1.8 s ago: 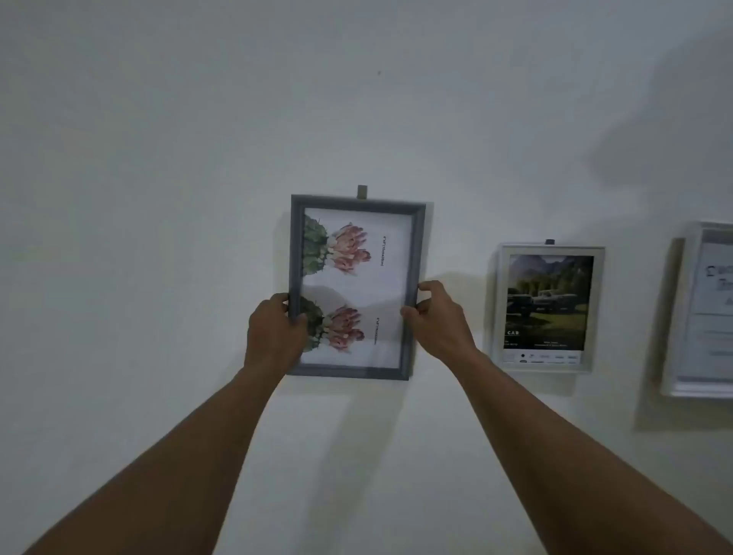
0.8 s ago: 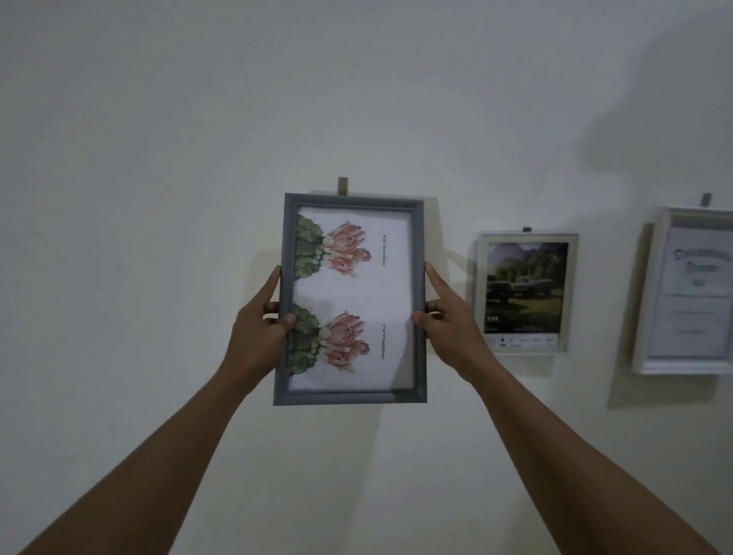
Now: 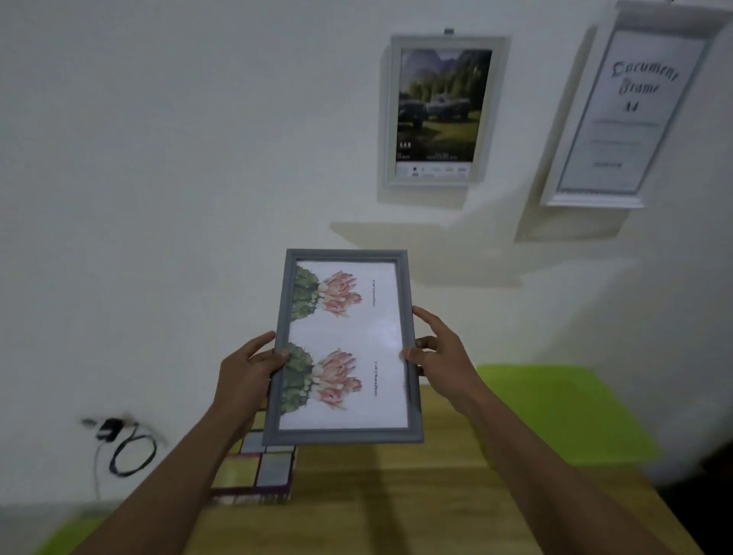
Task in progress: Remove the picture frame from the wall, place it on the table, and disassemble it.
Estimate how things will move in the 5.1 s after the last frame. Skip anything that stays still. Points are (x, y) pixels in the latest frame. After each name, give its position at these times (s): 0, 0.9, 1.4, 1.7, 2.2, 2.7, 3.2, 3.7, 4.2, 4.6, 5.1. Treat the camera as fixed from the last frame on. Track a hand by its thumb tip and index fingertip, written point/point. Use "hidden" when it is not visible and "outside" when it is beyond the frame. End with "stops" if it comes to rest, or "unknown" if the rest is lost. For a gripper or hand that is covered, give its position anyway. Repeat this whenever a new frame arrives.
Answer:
gray picture frame: (346, 342) (368, 424) (427, 441) (403, 456) (388, 476) (381, 476) stops
stained brown backing board: hidden hidden (393, 446) (395, 463) (384, 478) (379, 481) (380, 478) (381, 479) (378, 483) stops
pink flower print: (345, 342) (374, 420) hidden hidden hidden hidden hidden hidden hidden hidden hidden
left hand: (287, 354)/(278, 332) (341, 446)/(335, 404) (389, 448)/(378, 426) (361, 467)/(343, 444) (354, 483)/(340, 450) (354, 484)/(339, 456) (349, 483)/(339, 456) outside/(328, 492) (367, 532)/(334, 482) (352, 478)/(330, 450) (354, 478)/(327, 441)
right hand: (405, 352)/(408, 307) (367, 393)/(374, 384) (418, 406)/(420, 374) (433, 431)/(436, 394) (420, 459)/(431, 426) (424, 471)/(427, 452) (414, 472)/(415, 440) (398, 458)/(408, 433) (399, 453)/(404, 426) (401, 447)/(403, 424) (404, 446)/(402, 425)

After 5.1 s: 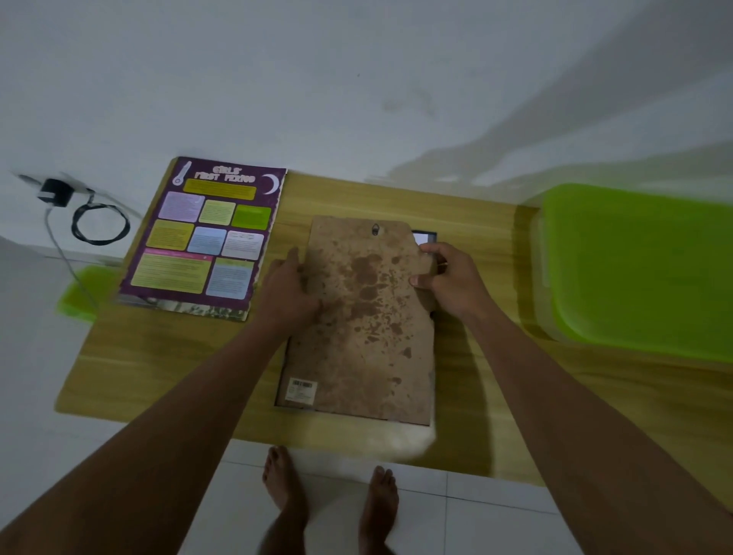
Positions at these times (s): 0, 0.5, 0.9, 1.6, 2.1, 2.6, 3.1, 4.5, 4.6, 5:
stained brown backing board: (363, 316) (361, 309) (360, 303) (361, 299) (364, 296) (394, 273) (579, 292) (632, 280) stops
left hand: (332, 305)/(305, 251) (331, 300)/(305, 244) (330, 294)/(304, 243) (324, 283)/(313, 224) (320, 277)/(305, 220) (341, 240)/(331, 172) (547, 265)/(527, 187) (561, 260)/(527, 234) (527, 265)/(494, 240) (376, 304)/(352, 276)
right hand: (410, 278)/(416, 250) (415, 271)/(415, 242) (419, 264)/(417, 235) (416, 277)/(430, 243) (418, 272)/(440, 236) (460, 264)/(490, 220) (657, 286)/(681, 244) (672, 264)/(664, 243) (633, 261)/(629, 252) (443, 306)/(453, 289)

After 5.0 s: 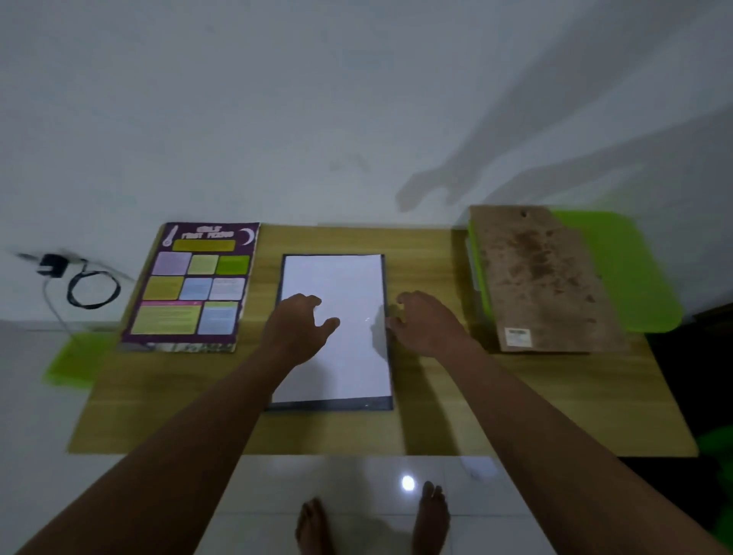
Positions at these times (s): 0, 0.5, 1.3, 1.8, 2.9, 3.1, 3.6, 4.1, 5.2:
pink flower print: (332, 326) (332, 326) (328, 317) (327, 315) (313, 290) (313, 294) (351, 294) (374, 362) (465, 422)
left hand: (337, 320)/(316, 301) (306, 343)/(283, 308) (293, 319)/(280, 294) (285, 315)/(277, 298) (260, 287)/(259, 264) (283, 279)/(286, 253) (292, 263)/(272, 230) (331, 331)/(313, 287) (432, 402)/(418, 371)
right hand: (390, 314)/(398, 301) (352, 343)/(370, 311) (350, 337)/(364, 308) (349, 337)/(364, 307) (357, 291)/(367, 274) (319, 227)/(327, 239) (390, 261)/(379, 226) (431, 328)/(441, 293) (503, 406)/(516, 379)

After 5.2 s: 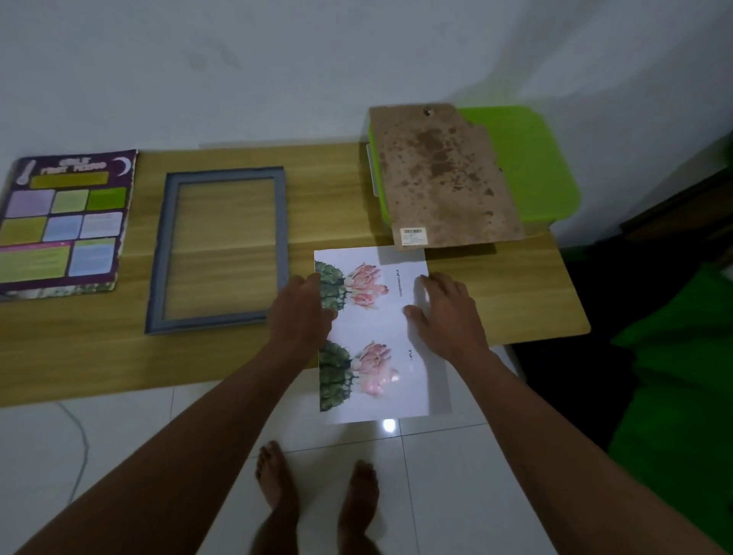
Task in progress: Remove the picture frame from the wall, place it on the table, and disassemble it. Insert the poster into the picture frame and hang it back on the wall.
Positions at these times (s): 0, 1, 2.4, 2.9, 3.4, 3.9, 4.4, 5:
purple poster with maroon back: (63, 220) (63, 220) (65, 221) (67, 220) (67, 217) (55, 213) (27, 191) outside
left hand: (335, 313)/(320, 285) (268, 273)/(253, 248) (24, 234)/(6, 216) (16, 228)/(0, 214) (21, 226)/(6, 213) (6, 225)/(3, 215) outside outside
right hand: (408, 308)/(423, 281) (325, 265)/(335, 243) (89, 222)/(118, 212) (114, 211)/(112, 205) (112, 202)/(118, 204) (96, 197)/(97, 187) (82, 189)/(79, 183) outside

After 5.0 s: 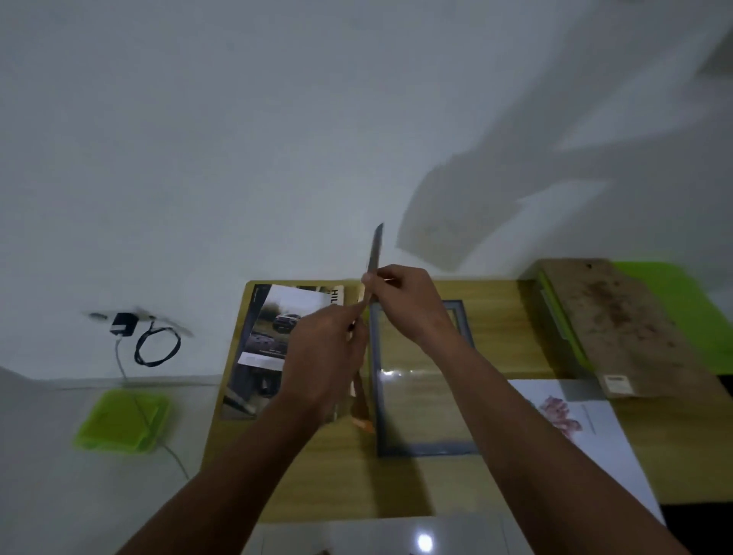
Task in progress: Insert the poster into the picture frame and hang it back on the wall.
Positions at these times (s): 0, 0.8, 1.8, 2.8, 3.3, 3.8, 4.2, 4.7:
stained brown backing board: (619, 326) (619, 326) (619, 326) (619, 326) (584, 328) (579, 327) (507, 331) (419, 355)
purple poster with maroon back: (366, 311) (435, 380) (430, 372) stops
left hand: (362, 316)/(369, 303) (400, 357)/(381, 329) (412, 374)/(398, 339) (614, 343)/(581, 324) (612, 341)/(589, 320) (611, 345)/(578, 309) (523, 358)/(501, 320) (409, 381)/(387, 340)
right hand: (364, 273)/(362, 286) (470, 350)/(468, 323) (447, 373)/(449, 338) (646, 355)/(654, 346) (684, 353)/(692, 345) (681, 364)/(683, 334) (617, 371)/(605, 317) (479, 384)/(485, 339)

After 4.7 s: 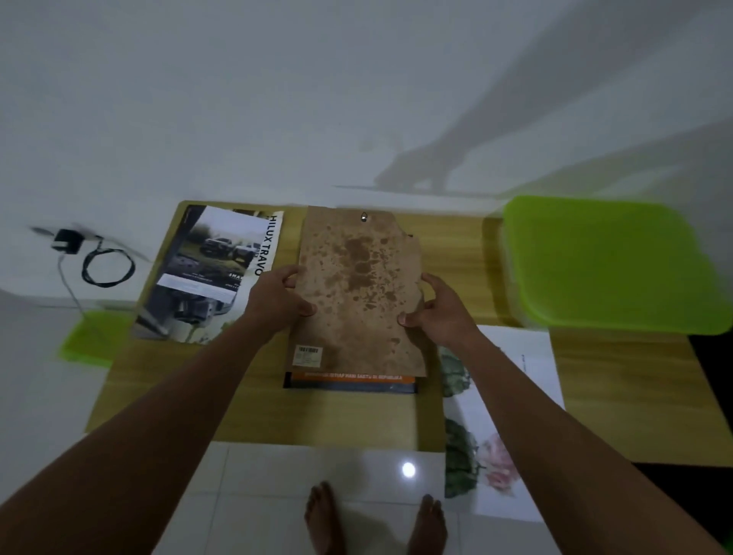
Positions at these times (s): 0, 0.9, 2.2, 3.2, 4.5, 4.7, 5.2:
gray picture frame: (353, 311) (353, 311) (353, 311) (353, 311) (353, 311) (353, 311) (357, 289)
stained brown backing board: (359, 292) (352, 310) (353, 303) (351, 304) (355, 303) (356, 302) (357, 290)
left hand: (316, 313)/(303, 269) (309, 331)/(300, 291) (330, 344)/(304, 292) (335, 314)/(328, 260) (352, 298)/(337, 247) (353, 294)/(339, 250) (355, 314)/(343, 273)
right hand: (395, 322)/(418, 277) (390, 344)/(412, 295) (383, 335)/(411, 302) (372, 324)/(387, 285) (377, 297)/(386, 245) (380, 296)/(401, 251) (384, 334)/(388, 285)

